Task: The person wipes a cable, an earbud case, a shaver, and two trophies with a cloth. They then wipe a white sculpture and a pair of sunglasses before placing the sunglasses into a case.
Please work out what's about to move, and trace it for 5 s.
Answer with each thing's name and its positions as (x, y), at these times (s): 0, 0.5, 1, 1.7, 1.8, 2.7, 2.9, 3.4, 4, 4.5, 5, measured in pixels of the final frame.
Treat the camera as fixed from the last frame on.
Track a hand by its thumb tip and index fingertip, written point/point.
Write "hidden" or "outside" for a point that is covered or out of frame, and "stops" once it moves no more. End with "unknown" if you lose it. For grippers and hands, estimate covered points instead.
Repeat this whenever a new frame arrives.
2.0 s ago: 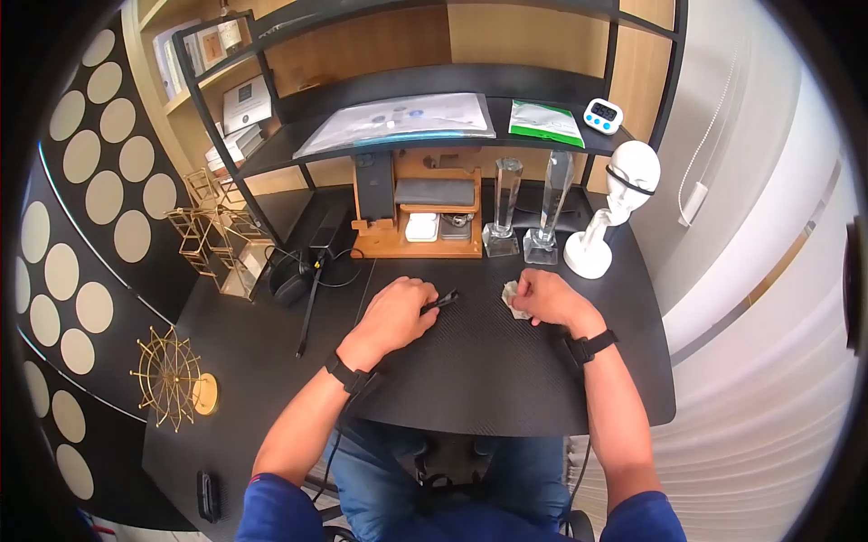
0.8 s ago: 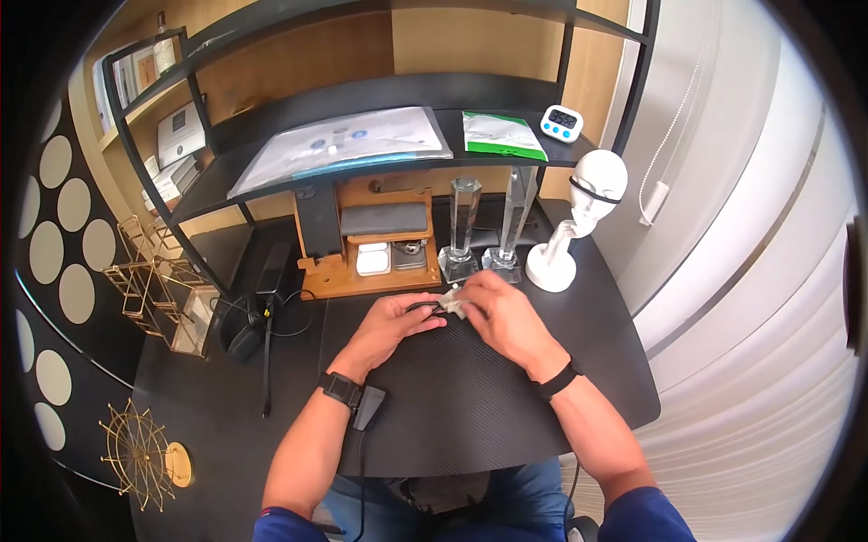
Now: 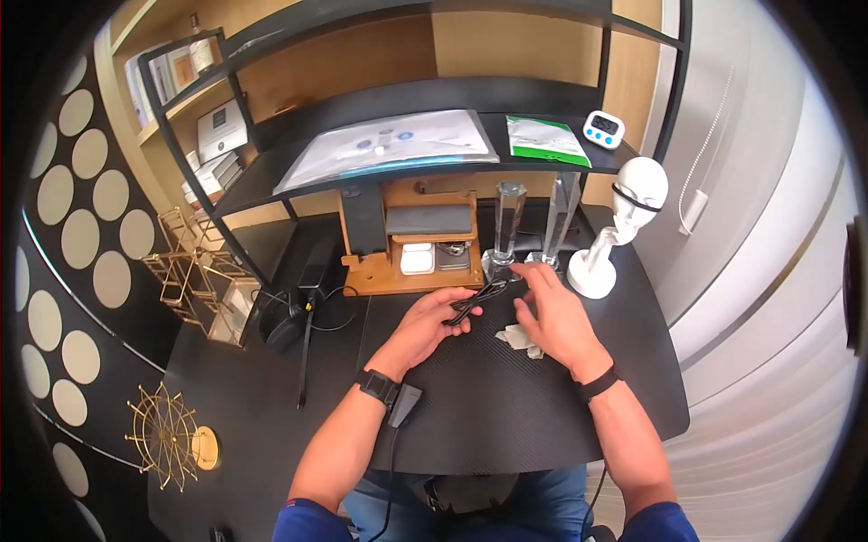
black coiled cable: (477, 298) (487, 308) (390, 284) (363, 274) (363, 273) (367, 276) stops
white earbud case: (416, 260) (416, 260) (416, 260) (416, 260) (416, 260) (416, 260) (416, 260) (416, 260) (424, 260) (423, 258) (460, 290)
left hand: (455, 311)/(473, 294) (469, 302)/(480, 299) (375, 276)/(379, 288) (349, 281)/(326, 263) (353, 284)/(332, 263) (348, 298)/(335, 269) (349, 290)/(336, 271) (343, 286)/(336, 272) (420, 278)/(419, 254) (416, 271)/(416, 255) (462, 298)/(464, 288)
right hand: (528, 301)/(523, 275) (506, 317)/(513, 308) (506, 317)/(515, 315) (508, 317)/(515, 317) (508, 318)/(515, 317) (506, 321)/(512, 320) (506, 321)/(511, 320) (505, 323)/(510, 321) (504, 325)/(511, 322) (504, 326)/(510, 321) (509, 305)/(512, 284)

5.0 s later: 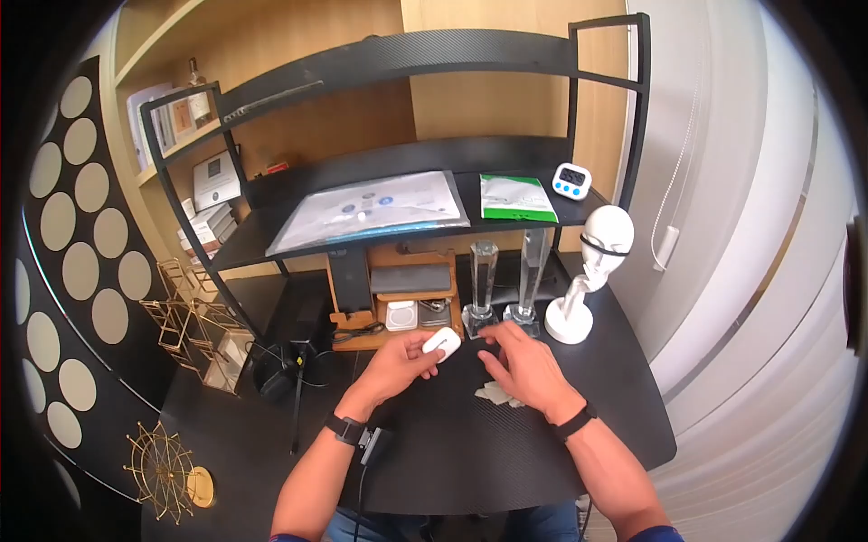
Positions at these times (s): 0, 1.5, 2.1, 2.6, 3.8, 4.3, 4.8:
white earbud case: (441, 344) (464, 367) (464, 369) (461, 376) (462, 374) (466, 366) (464, 364)
left hand: (442, 352)/(444, 342) (456, 376)/(452, 362) (457, 379)/(455, 362) (448, 369)/(463, 362) (454, 380)/(457, 365) (453, 378)/(459, 360) (451, 377)/(457, 357)
right hand: (485, 357)/(487, 337) (470, 379)/(474, 365) (470, 378)/(473, 364) (477, 380)/(461, 357) (474, 379)/(474, 370) (481, 362)/(470, 351) (478, 363)/(470, 352)

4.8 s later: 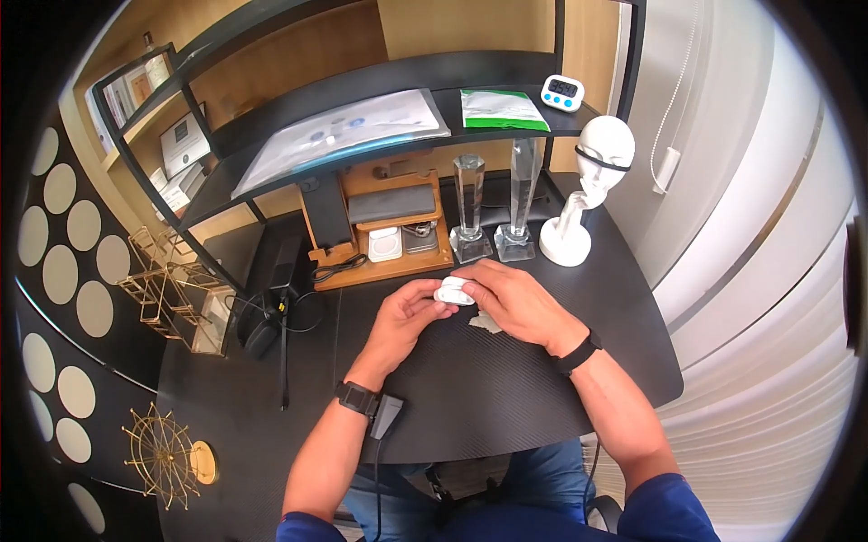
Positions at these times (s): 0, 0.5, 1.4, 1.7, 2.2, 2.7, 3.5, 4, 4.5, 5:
white earbud case: (454, 291) (450, 291) (451, 293) (399, 270) (380, 249) stops
left hand: (442, 306)/(447, 284) (438, 300)/(443, 282) (441, 300)/(444, 285) (391, 273)/(391, 262) (374, 246)/(368, 237) (390, 243)/(365, 239) (402, 252)/(365, 244) (424, 243)/(396, 229) (431, 246)/(406, 232) (430, 244)/(442, 223)
right hand: (470, 287)/(460, 276) (467, 300)/(459, 280) (464, 308)/(462, 284) (467, 309)/(465, 285) (468, 313)/(470, 296) (470, 317)/(476, 305) unknown

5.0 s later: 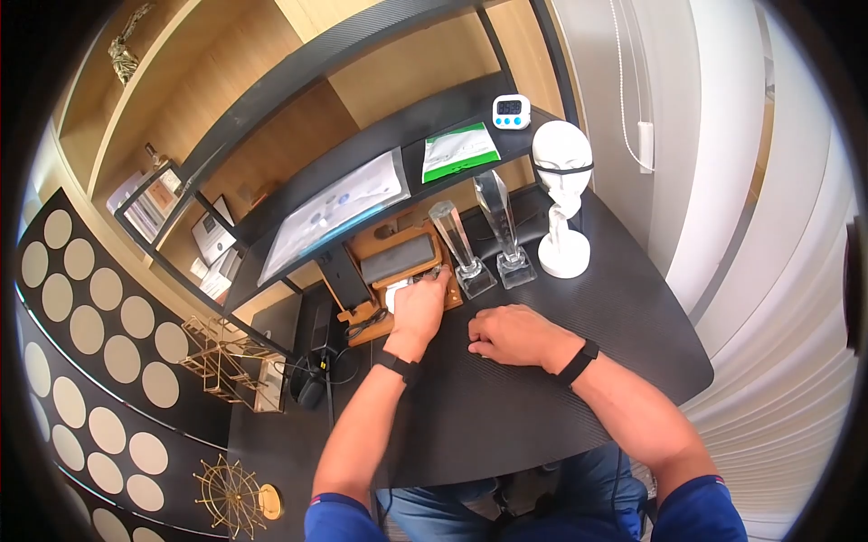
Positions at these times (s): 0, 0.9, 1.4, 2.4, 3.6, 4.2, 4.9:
compact metallic shaver: (430, 276) hidden hidden (434, 323) (456, 326) (460, 329) (459, 320)
left hand: (435, 288)/(442, 266) (439, 279)/(441, 268) (434, 280)/(436, 271) (440, 339)/(427, 305) (447, 343)/(441, 322) (450, 346)/(447, 325) (426, 331)/(427, 317)

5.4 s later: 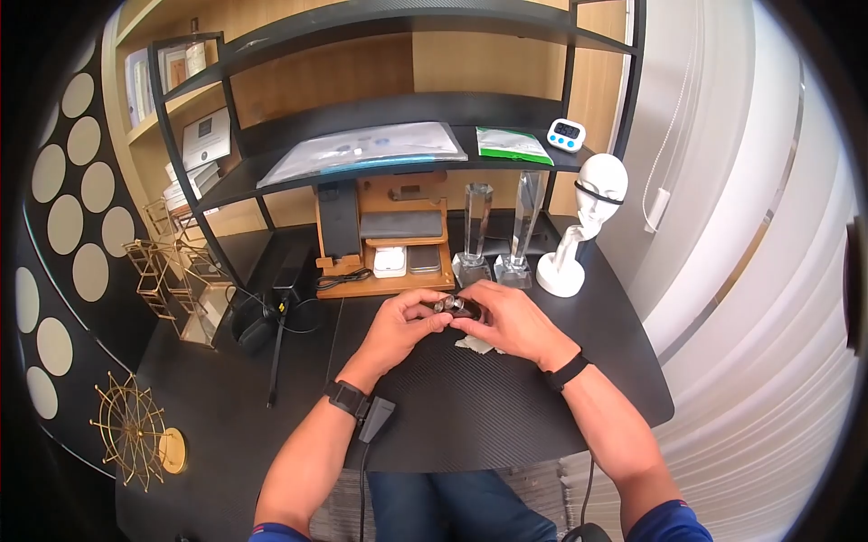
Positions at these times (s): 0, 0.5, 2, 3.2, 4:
compact metallic shaver: (454, 308) (461, 313) (454, 307) (441, 305) (420, 299)
left hand: (446, 319)/(447, 300) (453, 316)/(452, 305) (448, 327)/(448, 296) (445, 316)/(445, 298) (424, 299)/(427, 292)
right hand: (458, 325)/(464, 300) (464, 326)/(463, 301) (461, 322)/(467, 297) (465, 318)/(466, 298) (469, 333)/(472, 326)

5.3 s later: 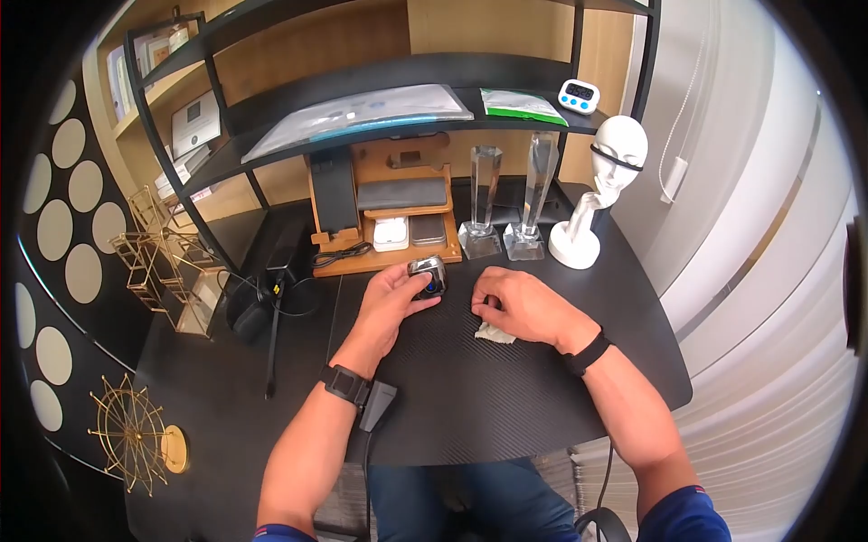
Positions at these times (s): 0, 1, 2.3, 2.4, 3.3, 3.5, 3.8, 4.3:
compact metallic shaver: (427, 276) (434, 281) (427, 297) stops
left hand: (426, 275)/(435, 269) (433, 278)/(440, 271) (438, 302)/(421, 280) (439, 302)/(422, 281) (440, 317)/(421, 278) stops
right hand: (482, 311)/(484, 305) (481, 312)/(483, 304) (417, 246)/(440, 227) (414, 246)/(441, 227) (418, 239)/(445, 230) (420, 242)/(437, 222) (418, 242)/(419, 214) (419, 240)/(425, 223)

